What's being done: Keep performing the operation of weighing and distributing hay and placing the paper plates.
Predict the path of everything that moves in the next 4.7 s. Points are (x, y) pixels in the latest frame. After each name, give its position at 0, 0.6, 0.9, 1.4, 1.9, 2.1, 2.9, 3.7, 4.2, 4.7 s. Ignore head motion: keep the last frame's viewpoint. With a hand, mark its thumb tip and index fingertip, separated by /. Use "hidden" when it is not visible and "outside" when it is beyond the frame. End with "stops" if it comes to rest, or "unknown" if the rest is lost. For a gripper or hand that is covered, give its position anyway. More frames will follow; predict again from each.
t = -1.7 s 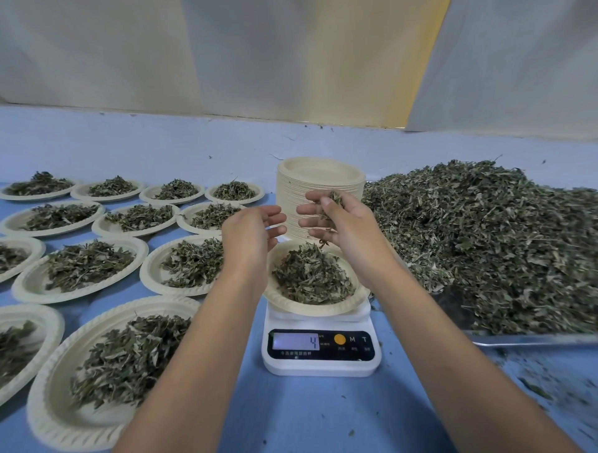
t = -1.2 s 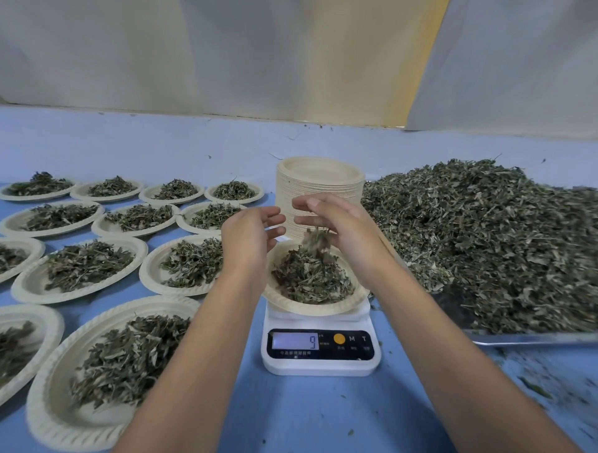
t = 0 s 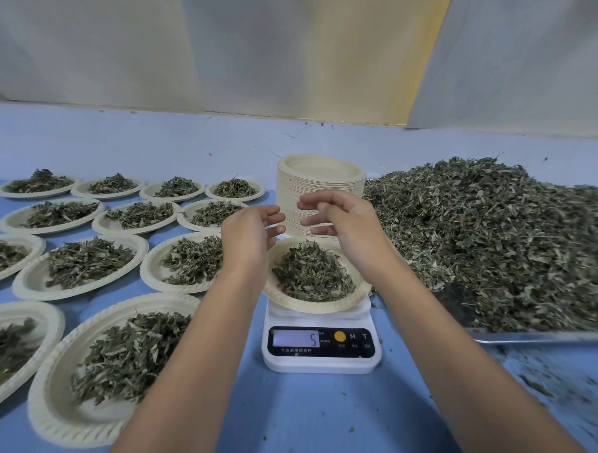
handful of dried hay leaves: hidden hidden hidden (414, 253) (422, 217) (377, 205) (324, 217) (342, 210) (330, 213) (337, 209)
left hand: (263, 215)/(279, 207) (298, 220)/(318, 214) (306, 223)/(326, 219) (307, 223)/(328, 218) (300, 222)/(321, 217) (287, 219)/(306, 209) (272, 216)/(287, 204) (284, 209)/(303, 204) (322, 202)/(318, 183) (332, 225)/(336, 196)
right hand: (322, 207)/(302, 201) (397, 233)/(385, 212) (402, 256)/(406, 237) (414, 260)/(405, 253) (422, 217)/(422, 208) (380, 195)/(377, 183) (307, 226)/(310, 207) (333, 202)/(332, 186) (320, 204)/(315, 191) (333, 196)/(330, 184)

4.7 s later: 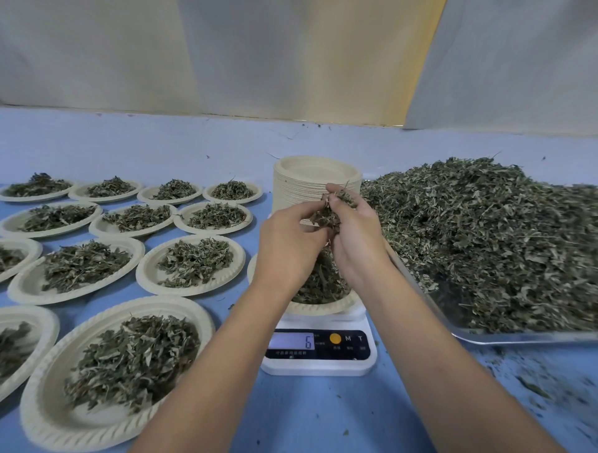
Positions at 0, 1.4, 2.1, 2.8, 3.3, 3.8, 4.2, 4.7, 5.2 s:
handful of dried hay leaves: (332, 211) (356, 215) hidden hidden hidden hidden hidden hidden hidden
small clump of dried hay leaves: hidden hidden hidden hidden hidden (301, 257) (311, 217) (286, 241) (264, 231)
left hand: (326, 227)/(331, 197) (330, 214)/(339, 205) (333, 227)/(349, 224) (286, 208)/(291, 191) (258, 224)/(257, 210) (255, 220)/(263, 209) (255, 208)/(266, 213) (276, 209)/(299, 213) (256, 208)/(273, 207)
right hand: (328, 198)/(325, 186) (349, 200)/(348, 189) (412, 258)/(405, 257) (367, 219)/(357, 211) (321, 240)/(325, 228) (292, 261)/(291, 251) (308, 207)/(309, 196) (277, 233)/(268, 226) (325, 215)/(312, 209)

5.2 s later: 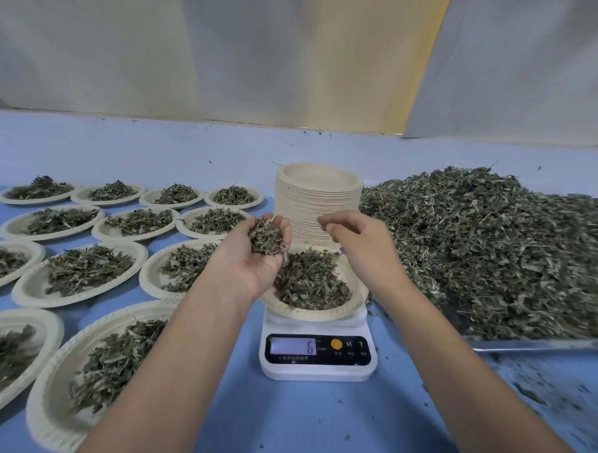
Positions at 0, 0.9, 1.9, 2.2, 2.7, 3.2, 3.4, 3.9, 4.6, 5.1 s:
small clump of dried hay leaves: (267, 237) (282, 251) (286, 246) (282, 244) (262, 243) (269, 246) (281, 248) (286, 247) (271, 239) (297, 235)
left hand: (260, 215)/(277, 215) (279, 230)/(291, 229) (287, 226)/(299, 225) (276, 231)/(289, 230) (260, 230)/(270, 225) (269, 232)/(282, 228) (281, 232)/(295, 231) (288, 230)/(303, 229) (271, 223)/(282, 221) (295, 220)/(314, 216)
right hand: (327, 222)/(314, 216) (288, 245)/(284, 241) (282, 249)/(280, 234) (293, 233)/(292, 226) (313, 232)/(320, 227) (315, 220)/(322, 214) (312, 217)/(320, 211) (310, 224)/(315, 218) (312, 222)/(311, 219) (334, 217)/(313, 221)

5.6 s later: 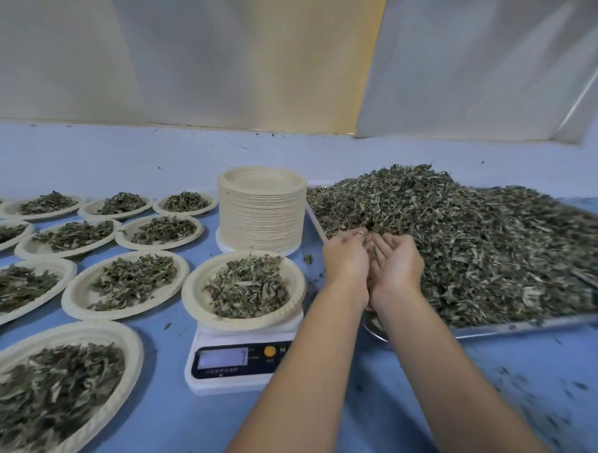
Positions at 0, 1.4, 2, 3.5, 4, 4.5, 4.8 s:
beige paper plate: (244, 289) (244, 289) (246, 288) outside outside outside outside
left hand: (359, 239)/(370, 231) (219, 233)/(226, 217) (190, 272)/(195, 256) outside unknown
right hand: (387, 239)/(374, 230) (310, 229)/(304, 220) (293, 251)/(286, 241) outside outside outside outside

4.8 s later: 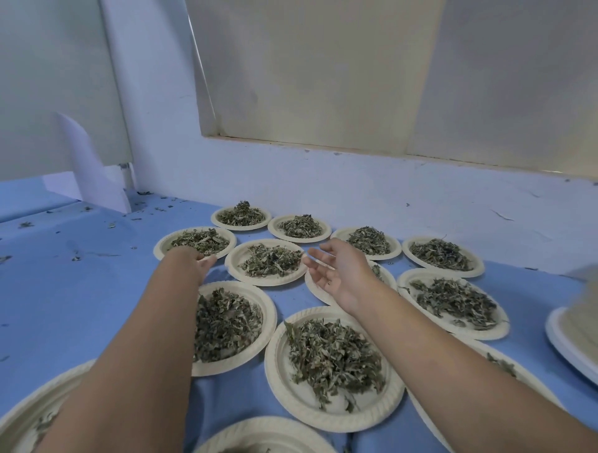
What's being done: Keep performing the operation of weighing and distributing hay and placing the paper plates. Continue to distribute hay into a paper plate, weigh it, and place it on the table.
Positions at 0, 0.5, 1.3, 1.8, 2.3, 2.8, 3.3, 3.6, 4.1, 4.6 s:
left hand: (201, 253)/(197, 260) (442, 265)/(457, 263) outside outside outside outside outside outside outside unknown
right hand: (319, 250)/(317, 248) (470, 265)/(468, 259) outside outside outside outside outside outside outside outside

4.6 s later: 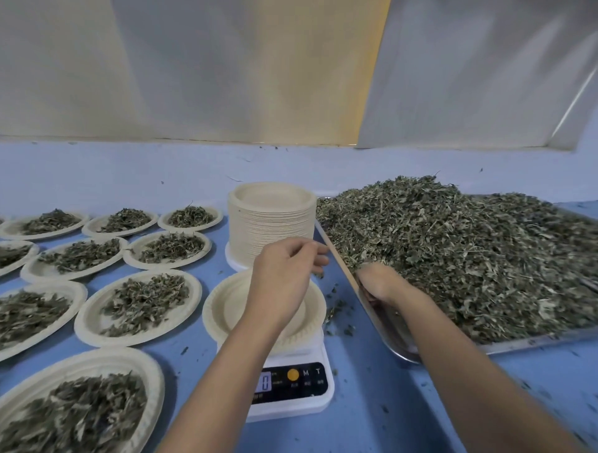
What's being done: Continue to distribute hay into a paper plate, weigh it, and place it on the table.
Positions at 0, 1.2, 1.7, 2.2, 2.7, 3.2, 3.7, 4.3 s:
large handful of dried hay leaves: hidden hidden (369, 237) (253, 280) (254, 323) stops
few dried hay leaves: hidden hidden hidden hidden hidden (278, 247) (256, 267) (256, 265)
left hand: (312, 244)/(333, 249) (297, 244)/(318, 249) (281, 236)/(302, 238) (207, 210)/(231, 206) (208, 211)/(231, 208) (251, 238)/(271, 237) (260, 250)/(261, 241) (255, 254)/(273, 245)
right hand: (364, 273)/(361, 287) (351, 278)/(351, 269) (371, 221)/(368, 217) (258, 249)/(253, 253) (262, 250)/(247, 258) (276, 228)/(254, 230) (251, 240)/(240, 247) (304, 245)/(286, 224)

